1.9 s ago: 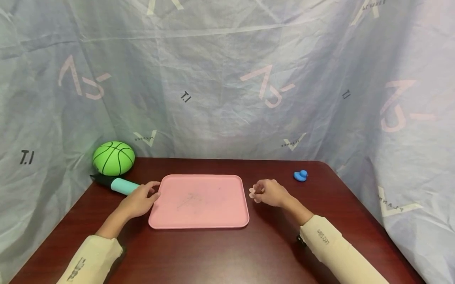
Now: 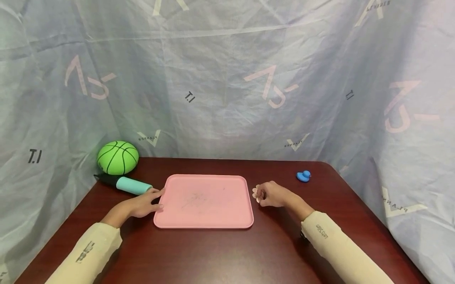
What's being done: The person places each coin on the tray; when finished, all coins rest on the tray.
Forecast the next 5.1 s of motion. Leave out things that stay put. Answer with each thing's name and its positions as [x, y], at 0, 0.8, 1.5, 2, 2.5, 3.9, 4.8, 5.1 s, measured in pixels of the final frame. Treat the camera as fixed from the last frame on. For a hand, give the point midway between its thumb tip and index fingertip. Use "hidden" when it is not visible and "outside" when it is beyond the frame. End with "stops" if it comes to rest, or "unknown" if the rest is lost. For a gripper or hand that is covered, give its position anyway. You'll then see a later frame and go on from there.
copper coin: [258, 200] [259, 201] [255, 199] [237, 191] [225, 189] [195, 186] stops
right hand: [261, 201] [261, 203] [256, 200] [239, 190] [227, 190] [197, 187] [202, 186] [211, 183]

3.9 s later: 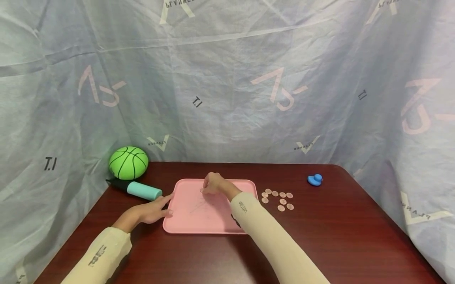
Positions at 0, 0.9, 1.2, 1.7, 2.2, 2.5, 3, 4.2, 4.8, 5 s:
right hand: [205, 191] [210, 190] [219, 187] [245, 190] [267, 199] [271, 203] stops

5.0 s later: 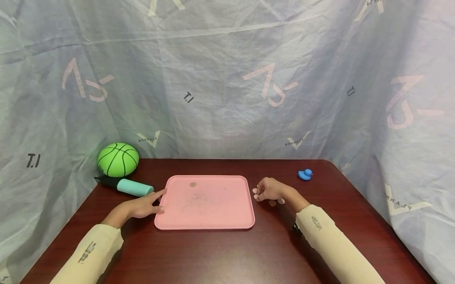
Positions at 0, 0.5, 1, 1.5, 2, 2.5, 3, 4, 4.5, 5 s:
copper coin: [257, 196] [256, 196] [255, 195] [240, 187] [217, 189] [206, 187] [198, 186] [195, 184] stops
right hand: [260, 198] [259, 197] [258, 197] [242, 186] [221, 188] [209, 188] [201, 187] [200, 185] [204, 184] [217, 184]

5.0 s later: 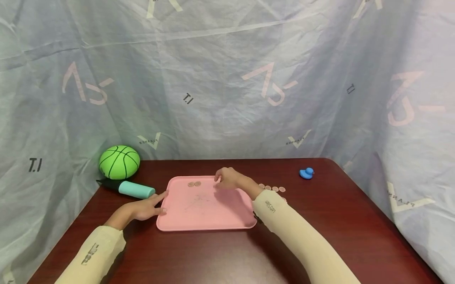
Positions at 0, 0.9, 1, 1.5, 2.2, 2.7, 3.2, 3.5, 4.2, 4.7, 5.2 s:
copper coin: [256, 190] [256, 190] [256, 190] [256, 191] [255, 191] [255, 190] [256, 191] [255, 189] [234, 185] [222, 187] [216, 187]
right hand: [218, 184] [254, 188] [257, 189] [260, 191] [258, 192] [258, 191] [259, 192] [258, 191] [237, 183] [224, 188] [218, 186]

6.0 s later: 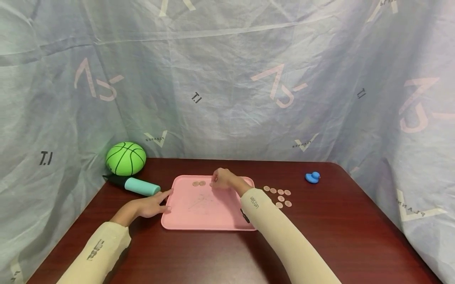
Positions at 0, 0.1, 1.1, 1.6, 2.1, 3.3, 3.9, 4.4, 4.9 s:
copper coin: [267, 189] [267, 189] hidden hidden [266, 189] [261, 187] [224, 188] [218, 186] [218, 186]
right hand: [214, 185] [214, 185] [226, 183] [252, 184] [269, 188] [262, 189] [227, 189] [262, 186] [274, 193]

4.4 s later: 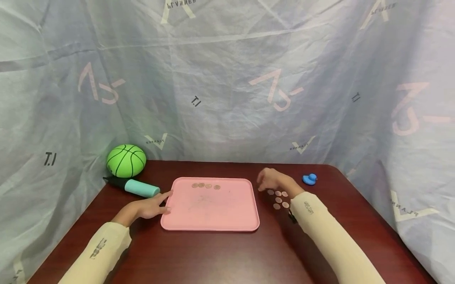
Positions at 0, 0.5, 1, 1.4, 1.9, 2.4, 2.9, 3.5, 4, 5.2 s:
copper coin: [270, 192] [270, 194] [271, 193] [270, 192] [265, 190] [239, 190] [226, 189] [226, 189] [226, 189] hidden
copper coin: [285, 194] [285, 194] [285, 194] [285, 194] [285, 194] [285, 194] [285, 194] [285, 194] [286, 194] [221, 200]
right hand: [260, 187] [272, 194] [274, 194] [272, 193] [267, 190] [241, 191] [228, 190] [282, 191] [289, 195] [226, 200]

